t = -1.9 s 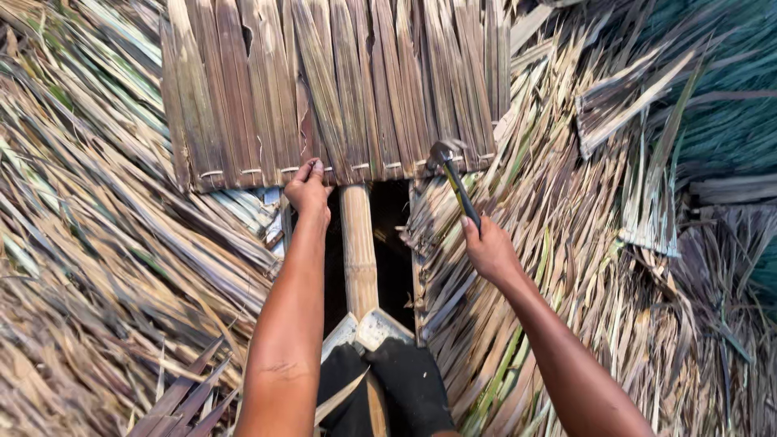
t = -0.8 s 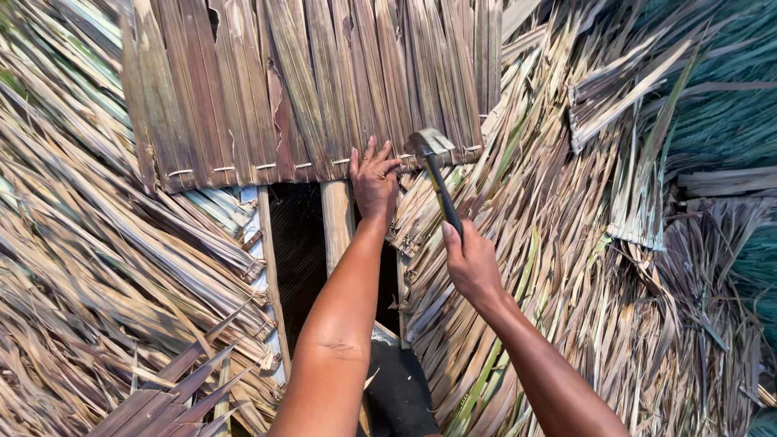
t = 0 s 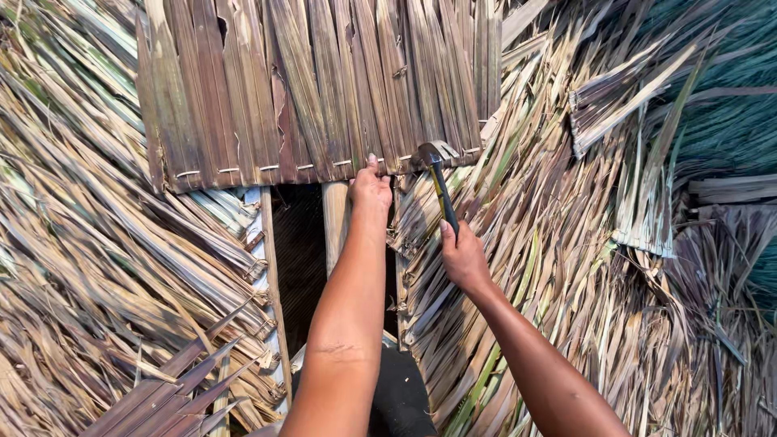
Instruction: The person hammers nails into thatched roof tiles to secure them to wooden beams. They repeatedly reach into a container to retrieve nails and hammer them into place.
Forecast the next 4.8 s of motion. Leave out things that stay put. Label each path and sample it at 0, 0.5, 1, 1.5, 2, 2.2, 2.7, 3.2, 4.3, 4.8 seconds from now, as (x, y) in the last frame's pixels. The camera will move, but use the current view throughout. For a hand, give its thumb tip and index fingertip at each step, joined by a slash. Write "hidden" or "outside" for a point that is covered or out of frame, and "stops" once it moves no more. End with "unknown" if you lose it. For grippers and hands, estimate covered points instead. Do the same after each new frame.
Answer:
claw hammer with black and yellow handle: (441, 188) (467, 198) (518, 234) (430, 201) (298, 299) outside outside outside (279, 181) (280, 178)
left hand: (374, 160)/(366, 161) (376, 156)/(370, 164) (377, 153)/(375, 165) (375, 165)/(374, 168) outside outside outside outside (258, 172)/(256, 168) (252, 172)/(253, 168)
right hand: (444, 221)/(447, 241) (455, 245)/(452, 256) (464, 248)/(463, 243) (432, 244)/(440, 259) (383, 350)/(408, 321) outside outside outside (300, 218)/(323, 232) (292, 215)/(314, 224)

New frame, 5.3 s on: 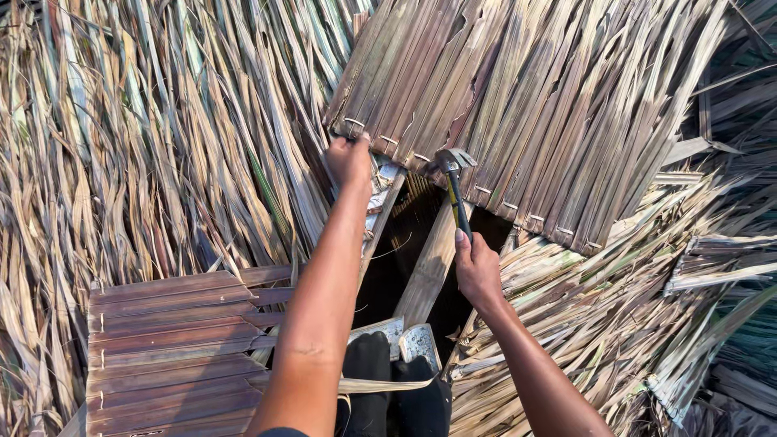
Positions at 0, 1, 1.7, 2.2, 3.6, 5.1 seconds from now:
claw hammer with black and yellow handle: (456, 197) (486, 212) (478, 207) (356, 304) outside (595, 219)
reddish stitched thatch panel with a diagonal leaf: (182, 358) (182, 358) (182, 358) (182, 358) outside (519, 111)
left hand: (372, 137)/(357, 137) (372, 129)/(363, 129) (372, 129)/(371, 129) outside outside (480, 223)/(485, 212)
right hand: (461, 233)/(465, 254) (460, 232)/(468, 223) (476, 249)/(482, 266) (405, 382)/(435, 358) outside (570, 274)/(572, 276)

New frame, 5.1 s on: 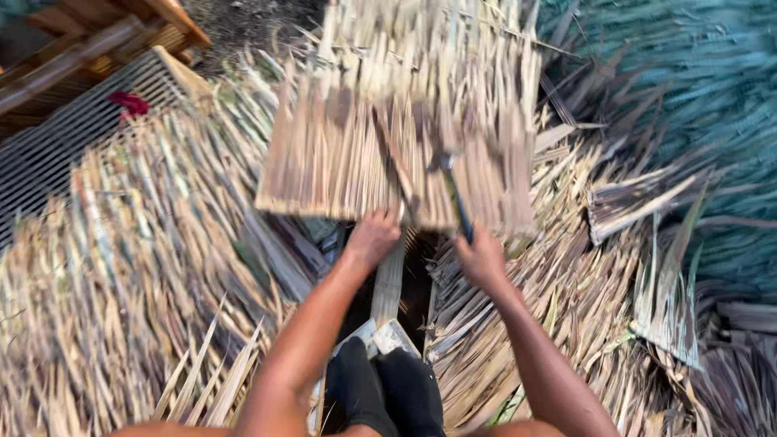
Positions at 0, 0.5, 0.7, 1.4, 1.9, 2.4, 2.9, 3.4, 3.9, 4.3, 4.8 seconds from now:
claw hammer with black and yellow handle: (455, 197) (476, 211) (483, 213) (483, 230) (476, 238) (475, 241) (478, 233) (483, 241) (481, 244) (474, 255) (476, 251)
reddish stitched thatch panel with a diagonal leaf: (398, 152) (403, 146) (411, 148) (408, 163) (408, 173) (404, 175) (407, 170) (408, 175) (403, 165) stops
left hand: (392, 229)/(393, 220) (382, 200)/(379, 197) (386, 198)/(385, 196) (390, 199)/(389, 196) (386, 213)/(385, 212) (438, 265)/(438, 262) (420, 222)/(417, 220) (419, 224)/(419, 223) (445, 232)/(449, 229) stops
right hand: (456, 239)/(463, 241) (475, 247)/(481, 261) (482, 247)/(485, 261) (484, 256)/(488, 275) (477, 264)/(484, 282) (475, 267)/(481, 286) (478, 259)/(484, 281) (481, 263)/(487, 280) (481, 268)/(488, 284) (473, 280)/(477, 293) (473, 275)/(476, 290)

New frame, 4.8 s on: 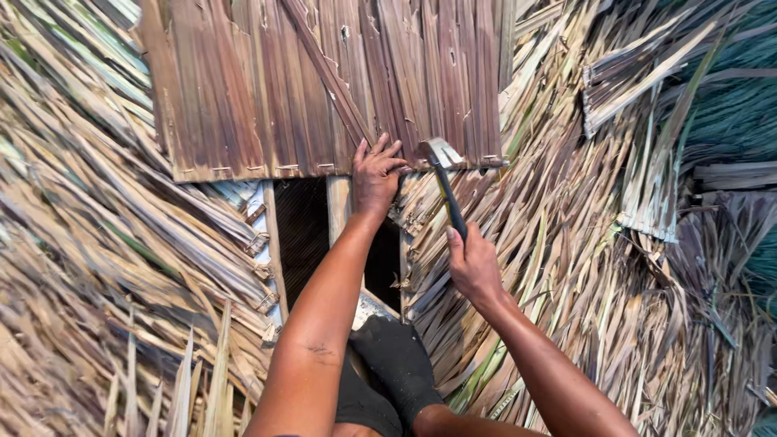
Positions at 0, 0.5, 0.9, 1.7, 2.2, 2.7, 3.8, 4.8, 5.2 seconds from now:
claw hammer with black and yellow handle: (447, 192) (442, 199) (457, 197) (462, 181) (422, 204) (249, 289) outside outside outside
left hand: (406, 164)/(405, 159) (377, 159)/(375, 157) (377, 160)/(372, 161) (380, 157)/(374, 162) (353, 174)/(353, 170) (157, 259)/(159, 238) outside outside outside
right hand: (446, 226)/(451, 242) (444, 230)/(452, 245) (462, 244)/(462, 257) (455, 234)/(454, 239) (426, 247)/(439, 249) (302, 330)/(338, 315) outside outside outside

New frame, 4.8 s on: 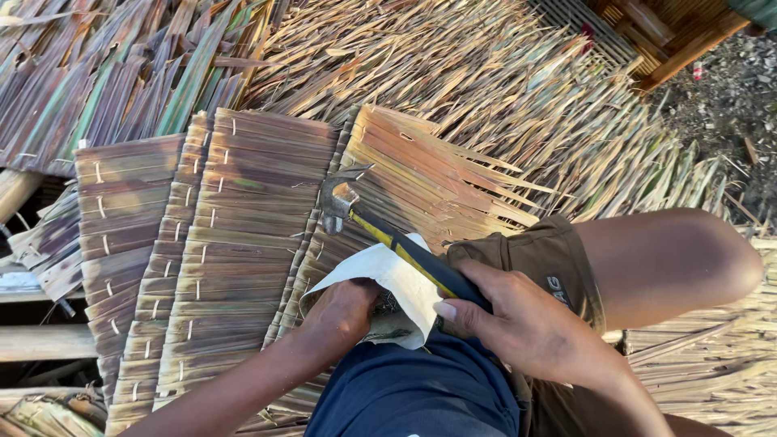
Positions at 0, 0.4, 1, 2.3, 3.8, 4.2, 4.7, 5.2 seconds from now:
claw hammer with black and yellow handle: (395, 240) (486, 199) outside (655, 300) (658, 295) (654, 296) (645, 294) outside
left hand: (369, 306)/(383, 295) (391, 316)/(409, 305) (659, 232)/(666, 232) (626, 279)/(627, 280) (599, 243)/(599, 239) (601, 245)/(603, 240) (625, 250)/(623, 248) (542, 110)/(548, 110)
right hand: (439, 304)/(445, 294) (545, 283)/(544, 266) outside (639, 310)/(624, 319) (648, 305)/(634, 314) (649, 305)/(632, 314) (627, 300)/(608, 310) (776, 179)/(767, 191)

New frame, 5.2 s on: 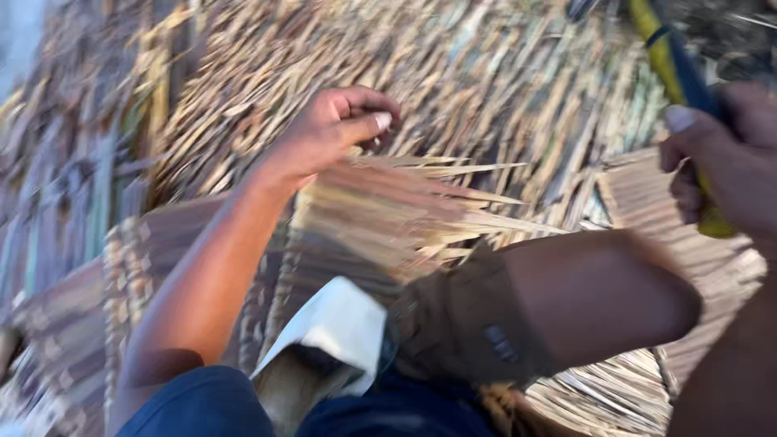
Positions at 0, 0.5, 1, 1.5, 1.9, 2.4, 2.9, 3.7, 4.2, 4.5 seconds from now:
claw hammer with black and yellow handle: (662, 55) (229, 290) (304, 229) (328, 222) (548, 112) outside (672, 352) (664, 367) (657, 371) (674, 385)
tan and purple stitched thatch panel: (370, 237) (370, 237) (370, 237) (381, 207) (369, 202) (758, 50) (713, 261) (705, 267) (737, 279) (737, 279)
left hand: (384, 130)/(395, 124) (317, 343)/(322, 326) (247, 256)/(255, 248) (315, 241)/(316, 233) (345, 182)/(350, 172) outside (599, 276)/(598, 273) (614, 255)/(614, 253) (647, 330)/(653, 335) (639, 333)/(645, 337)
right hand: (662, 121)/(663, 134) (271, 322)/(284, 316) (331, 275)/(354, 275) (353, 267)/(368, 265) (597, 216)/(613, 239) outside (646, 361)/(639, 369) (648, 381)/(632, 390) (641, 382)/(622, 389) (662, 396)/(639, 400)

